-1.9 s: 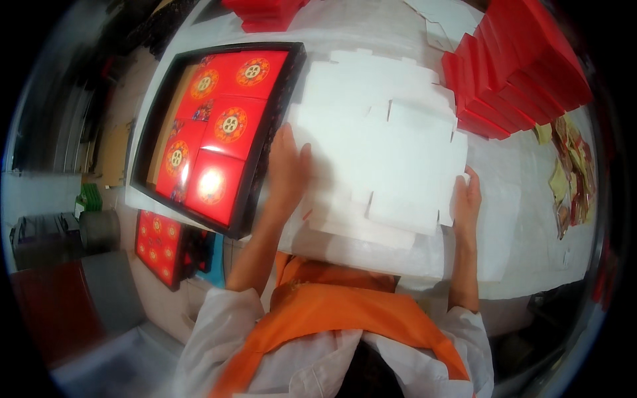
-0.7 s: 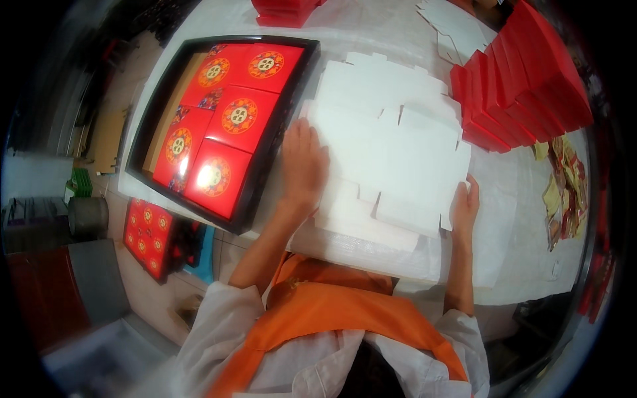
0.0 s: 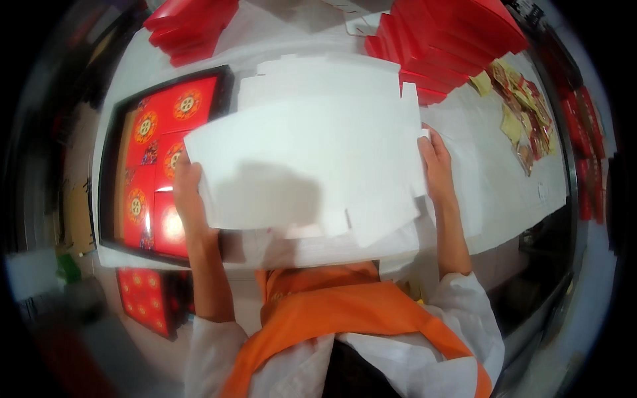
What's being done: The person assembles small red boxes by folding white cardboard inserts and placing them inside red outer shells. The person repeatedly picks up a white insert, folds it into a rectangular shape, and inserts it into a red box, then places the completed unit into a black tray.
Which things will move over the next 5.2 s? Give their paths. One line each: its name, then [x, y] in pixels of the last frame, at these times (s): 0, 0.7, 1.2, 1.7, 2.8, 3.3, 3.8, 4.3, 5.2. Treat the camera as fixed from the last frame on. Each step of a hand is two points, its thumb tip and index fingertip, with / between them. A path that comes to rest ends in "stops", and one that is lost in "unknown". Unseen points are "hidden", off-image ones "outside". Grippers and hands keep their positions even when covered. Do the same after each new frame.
red and white folding cardboard box: [311, 164] [334, 217] [317, 249] [311, 250] [310, 251] [312, 250] [313, 253] [310, 246] [324, 269]
left hand: [200, 168]/[198, 147] [300, 240]/[290, 219] [310, 249]/[300, 234] [305, 247]/[305, 235] [304, 243]/[304, 227] [307, 241]/[306, 226] [307, 244]/[308, 231] [308, 227]/[304, 204] [290, 258]/[281, 252]
right hand: [420, 140]/[418, 126] [372, 196]/[362, 174] [336, 225]/[321, 208] [334, 229]/[317, 211] [334, 227]/[315, 216] [330, 231]/[315, 215] [334, 243]/[316, 218] [336, 244]/[327, 193] [358, 237]/[353, 234]

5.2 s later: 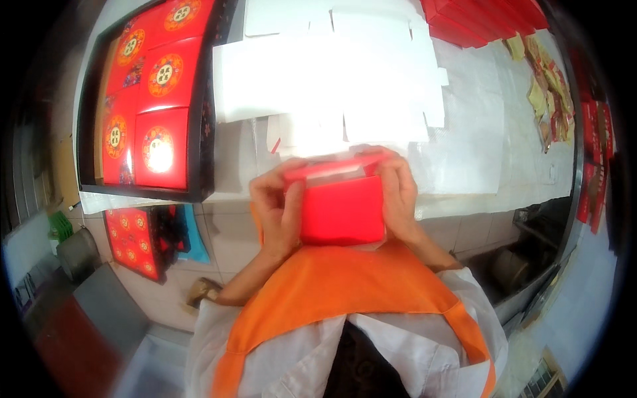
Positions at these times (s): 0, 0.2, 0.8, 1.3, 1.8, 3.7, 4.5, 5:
red and white folding cardboard box: [340, 202] [338, 205] [339, 205] [343, 206] [341, 206] [315, 101] [326, 116] [326, 117]
yellow food packet: hidden hidden hidden hidden hidden [515, 33] [410, 71] [389, 85]
left hand: [299, 186]/[289, 178] [309, 183]/[292, 170] [303, 180]/[304, 183] [328, 197]/[316, 179] [326, 195]/[316, 179] [268, 88]/[263, 81] [292, 124]/[255, 102] [295, 129]/[262, 103]
right hand: [383, 168]/[377, 163] [383, 169]/[385, 157] [370, 166]/[360, 167] [377, 163]/[357, 171] [370, 167]/[350, 172] [513, 42]/[520, 35] [425, 86]/[452, 63] [416, 92]/[405, 82]

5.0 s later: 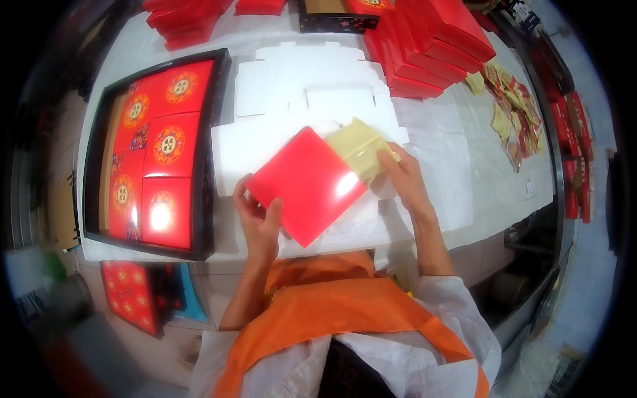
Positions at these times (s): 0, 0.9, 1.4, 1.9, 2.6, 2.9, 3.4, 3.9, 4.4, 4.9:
red and white folding cardboard box: [306, 186] [318, 263] [315, 265] [318, 263] [316, 262] [319, 237] [171, 183] [104, 125] [108, 126] [100, 119]
left hand: [281, 198]/[252, 177] [293, 271]/[284, 238] [290, 254]/[268, 247] [296, 246]/[299, 242] [275, 246]/[282, 240] [283, 271]/[310, 239] [186, 227]/[174, 160] [108, 133]/[105, 121] [114, 138]/[100, 121] [114, 138]/[96, 113]
right hand: [380, 154]/[370, 146] [350, 232]/[340, 232] [345, 237]/[349, 224] [349, 228]/[343, 227] [348, 235]/[342, 237] [361, 179]/[352, 185] [283, 96]/[270, 93] [304, 115]/[297, 109] [304, 118]/[296, 118] [306, 119]/[298, 120]

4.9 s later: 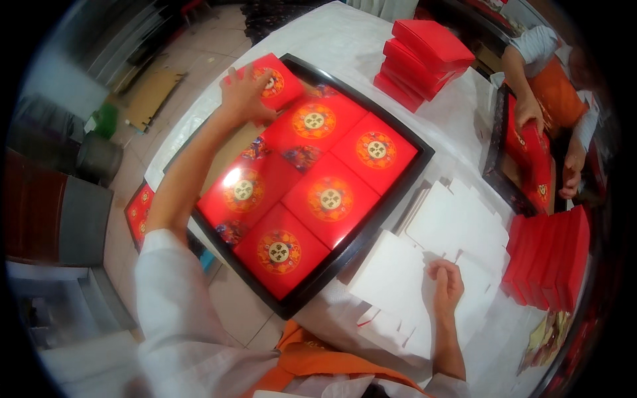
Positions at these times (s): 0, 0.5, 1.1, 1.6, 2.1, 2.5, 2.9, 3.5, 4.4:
red and white folding cardboard box: [269, 85] [279, 91] [289, 88] stops
flat white cardboard box blank: [416, 286] [416, 286] [416, 286] [416, 286] [416, 286] [425, 296] [430, 296] [432, 292] [436, 294]
left hand: [268, 114]/[267, 72] [279, 119]/[275, 83] [274, 116]/[268, 116] [270, 120]/[271, 113] [306, 172]/[306, 144] [358, 281]/[355, 253] [363, 277]/[371, 257] [368, 275]/[364, 252] [363, 275]/[364, 256]
right hand: [442, 269]/[436, 264] [439, 266]/[432, 261] [437, 264]/[430, 260] [428, 260]/[422, 254] [482, 330]/[491, 321] [474, 328]/[480, 318] [474, 329]/[479, 318] [475, 328]/[479, 317] [481, 324]/[483, 314]

